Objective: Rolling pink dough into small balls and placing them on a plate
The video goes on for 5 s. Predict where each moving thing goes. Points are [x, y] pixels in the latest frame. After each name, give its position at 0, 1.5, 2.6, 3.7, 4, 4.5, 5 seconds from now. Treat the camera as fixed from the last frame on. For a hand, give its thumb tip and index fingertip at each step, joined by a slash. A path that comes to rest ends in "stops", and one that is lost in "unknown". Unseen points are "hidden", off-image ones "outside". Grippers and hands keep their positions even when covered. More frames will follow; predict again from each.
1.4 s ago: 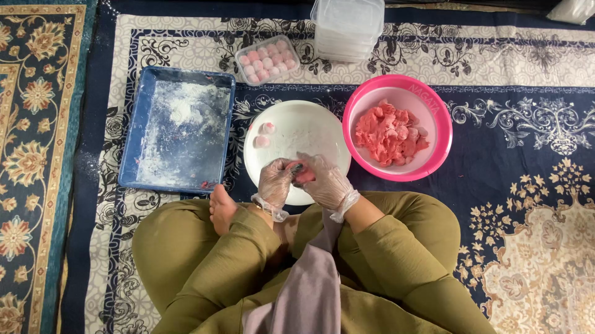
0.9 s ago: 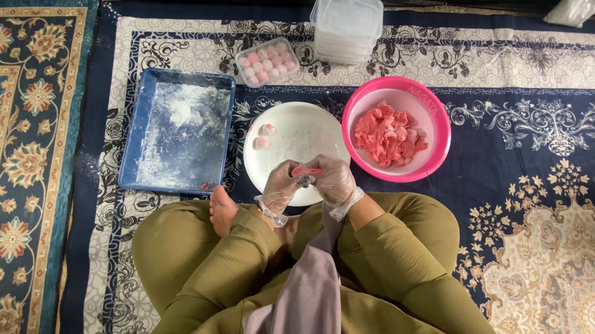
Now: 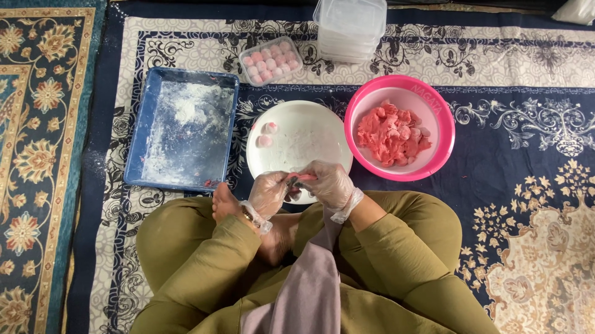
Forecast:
left hand: [298, 176]/[300, 182] [303, 174]/[302, 175] [288, 164]/[291, 166] [308, 182]/[306, 185] [295, 170]/[297, 178] [302, 174]/[307, 176] [299, 175]/[298, 185]
right hand: [301, 180]/[299, 172] [302, 165]/[298, 166] [295, 177]/[289, 166] [303, 178]/[295, 171] [288, 187]/[292, 171] [299, 182]/[304, 166] [303, 181]/[300, 169]

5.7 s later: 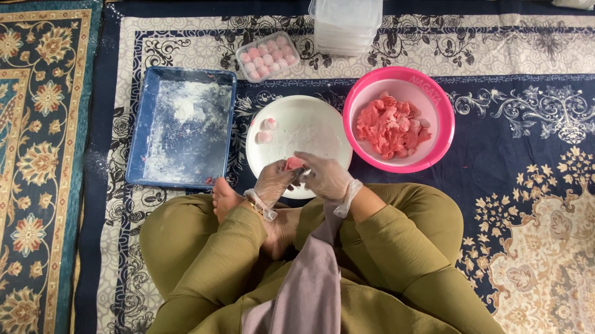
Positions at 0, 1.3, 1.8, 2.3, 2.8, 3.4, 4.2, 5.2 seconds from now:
piece of pink dough: [295, 163] [286, 164] [291, 174] [296, 169] [300, 167] [299, 173] [302, 174] [292, 175]
left hand: [300, 171]/[298, 170] [307, 163]/[303, 160] [298, 175]/[297, 179] [295, 161]/[296, 149] [290, 162]/[289, 156] [305, 183]/[302, 160] [302, 178]/[308, 174] [297, 174]/[293, 187]
right hand: [301, 174]/[292, 152] [294, 179]/[293, 172] [287, 187]/[279, 165] [302, 174]/[300, 162] [295, 178]/[298, 156] [299, 174]/[298, 170] [301, 178]/[291, 163] [308, 165]/[305, 159]

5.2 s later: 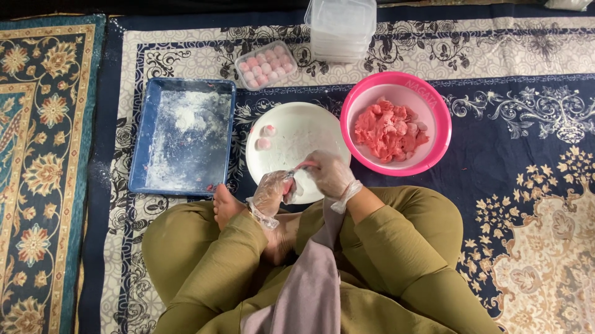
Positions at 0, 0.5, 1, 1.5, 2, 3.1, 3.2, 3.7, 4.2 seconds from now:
left hand: [296, 178]/[292, 192] [295, 167]/[297, 163] [292, 168]/[297, 174] [303, 173]/[302, 173] [295, 173]/[302, 171] [291, 162]/[320, 176] [297, 170]/[313, 177] [296, 168]/[296, 158] [299, 192]/[299, 179]
right hand: [308, 170]/[304, 164] [293, 182]/[295, 178] [297, 182]/[299, 179] [298, 182]/[298, 176] [346, 130]/[350, 119] [309, 159]/[313, 161] [317, 156]/[322, 160] [285, 173]/[286, 147] [290, 192]/[282, 169]

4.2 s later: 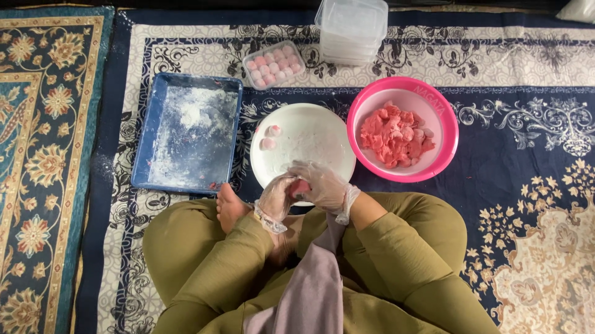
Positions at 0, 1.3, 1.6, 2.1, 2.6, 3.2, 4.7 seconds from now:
piece of pink dough: [300, 187] [303, 176] [299, 165] [298, 169] [301, 176] [300, 158] [289, 166]
left hand: [303, 193]/[303, 180] [298, 170]/[299, 175] [307, 177]/[301, 166] [298, 164]/[295, 165] [306, 168]/[307, 171] [290, 158]/[290, 159] [296, 165]/[293, 163]
right hand: [294, 194]/[286, 170] [301, 167]/[296, 166] [304, 168]/[300, 159] [303, 164]/[299, 158] [305, 173]/[301, 162] [317, 150]/[312, 152] [305, 169]/[297, 165]

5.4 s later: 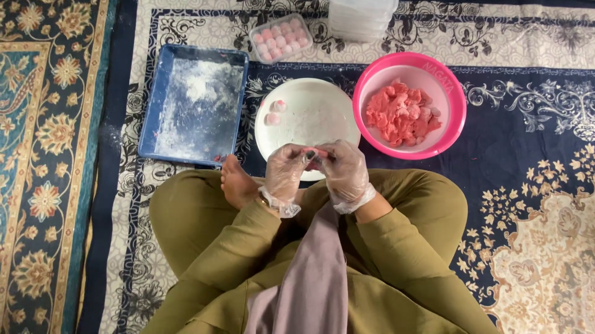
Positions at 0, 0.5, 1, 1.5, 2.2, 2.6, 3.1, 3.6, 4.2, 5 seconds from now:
piece of pink dough: [313, 155] [313, 146] [300, 147] [305, 157] [304, 157] [303, 157] [311, 151] [306, 150] [308, 160] [299, 158]
left hand: [320, 150]/[318, 148] [314, 150]/[308, 147] [301, 148]/[299, 148] [306, 154]/[298, 141] [310, 157]/[310, 148] [297, 153]/[299, 158] [318, 161]/[306, 138] [306, 155]/[303, 157] [301, 154]/[302, 154] [296, 150]/[301, 152]
right hand: [312, 152]/[316, 147] [308, 156]/[318, 130] [304, 160]/[303, 152] [306, 162]/[299, 149] [310, 157]/[307, 152] [296, 164]/[302, 143] [308, 151]/[305, 142] [306, 158]/[310, 146] [309, 156]/[306, 155] [301, 160]/[304, 155]

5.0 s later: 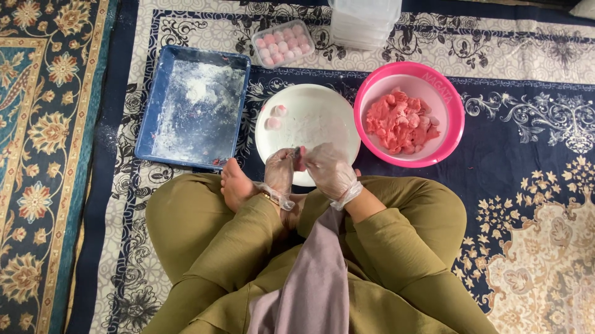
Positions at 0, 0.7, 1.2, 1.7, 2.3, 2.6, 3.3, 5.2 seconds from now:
piece of pink dough: [300, 159] [301, 157] [311, 151] [303, 162] [306, 167] [318, 155] [308, 159] [304, 159]
left hand: [298, 150]/[303, 153] [301, 153]/[302, 146] [307, 156]/[308, 140] [300, 152]/[297, 137] [299, 157]/[296, 136] [306, 158]/[313, 144] [305, 151]/[306, 154] [265, 132]/[307, 122]
right hand: [303, 161]/[305, 156] [309, 153]/[309, 138] [313, 154]/[316, 150] [301, 161]/[304, 142] [300, 174]/[311, 160] [311, 155]/[329, 160] [304, 168]/[313, 166] [290, 170]/[299, 131]

